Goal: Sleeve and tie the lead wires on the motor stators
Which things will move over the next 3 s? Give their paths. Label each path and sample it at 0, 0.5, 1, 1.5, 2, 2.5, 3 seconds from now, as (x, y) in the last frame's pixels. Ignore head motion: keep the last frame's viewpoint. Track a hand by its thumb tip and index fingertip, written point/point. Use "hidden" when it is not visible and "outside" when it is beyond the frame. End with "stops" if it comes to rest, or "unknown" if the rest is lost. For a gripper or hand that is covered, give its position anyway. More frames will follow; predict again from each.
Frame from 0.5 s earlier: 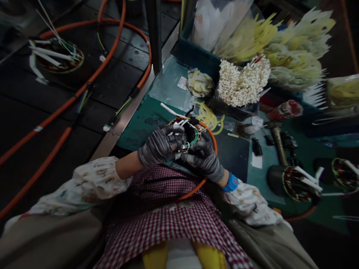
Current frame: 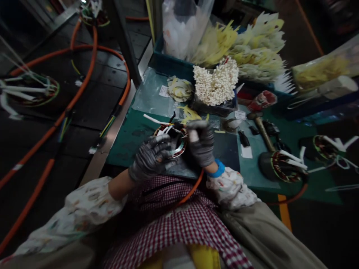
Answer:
stator with green insert and orange cable: (172, 141) (173, 144) (174, 148) (178, 160) (185, 158) (194, 152) (196, 148)
black scissors: (184, 132) (281, 144) stops
small white glue bottle: (233, 124) (231, 125) (187, 169) (188, 176) (202, 168) (209, 160) (207, 156)
right hand: (191, 129)/(187, 130) (231, 123)/(234, 123) (184, 172)/(185, 166) (182, 175)/(184, 172) (192, 170)/(197, 172) (205, 159)/(211, 166) (204, 152)/(206, 152)

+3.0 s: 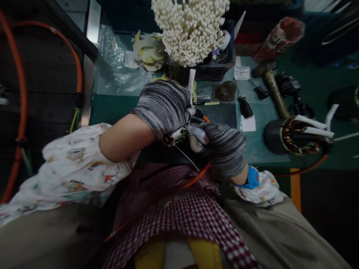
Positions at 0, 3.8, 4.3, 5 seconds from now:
copper-wound stator with white sleeves and orange cable: (290, 136) hidden (261, 141) (224, 135)
small white glue bottle: (199, 135) (234, 85) stops

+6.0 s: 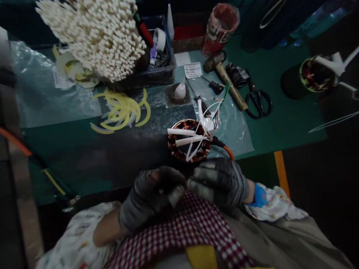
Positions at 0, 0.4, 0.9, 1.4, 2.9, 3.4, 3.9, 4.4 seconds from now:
copper-wound stator with white sleeves and orange cable: (189, 141) (189, 141) (182, 135) (179, 136) (189, 142) (190, 142) (180, 136) (179, 134)
left hand: (178, 180)/(176, 180) (199, 191)/(203, 182) unknown
right hand: (201, 189)/(190, 187) (209, 183)/(197, 181) (207, 153)/(199, 155) (196, 149)/(186, 149) (207, 159)/(193, 155) (202, 164)/(199, 158) unknown

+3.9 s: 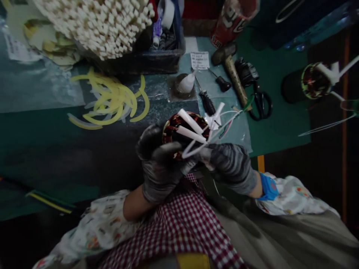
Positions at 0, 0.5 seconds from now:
left hand: (195, 156)/(179, 142) (190, 154)/(186, 145)

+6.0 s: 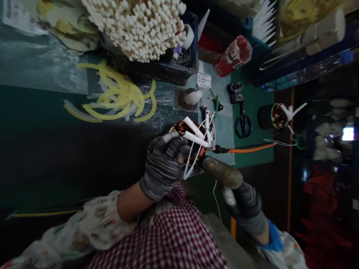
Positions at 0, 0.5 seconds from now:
wooden-handled hammer: (252, 180) (260, 194)

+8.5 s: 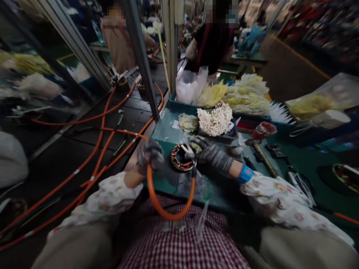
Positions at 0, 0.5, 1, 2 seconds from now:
copper-wound stator with white sleeves and orange cable: (183, 158) (191, 159) (181, 165) (182, 167)
right hand: (191, 157)/(184, 152) (193, 172)/(190, 163) (193, 180)/(187, 178) (218, 178)/(212, 166)

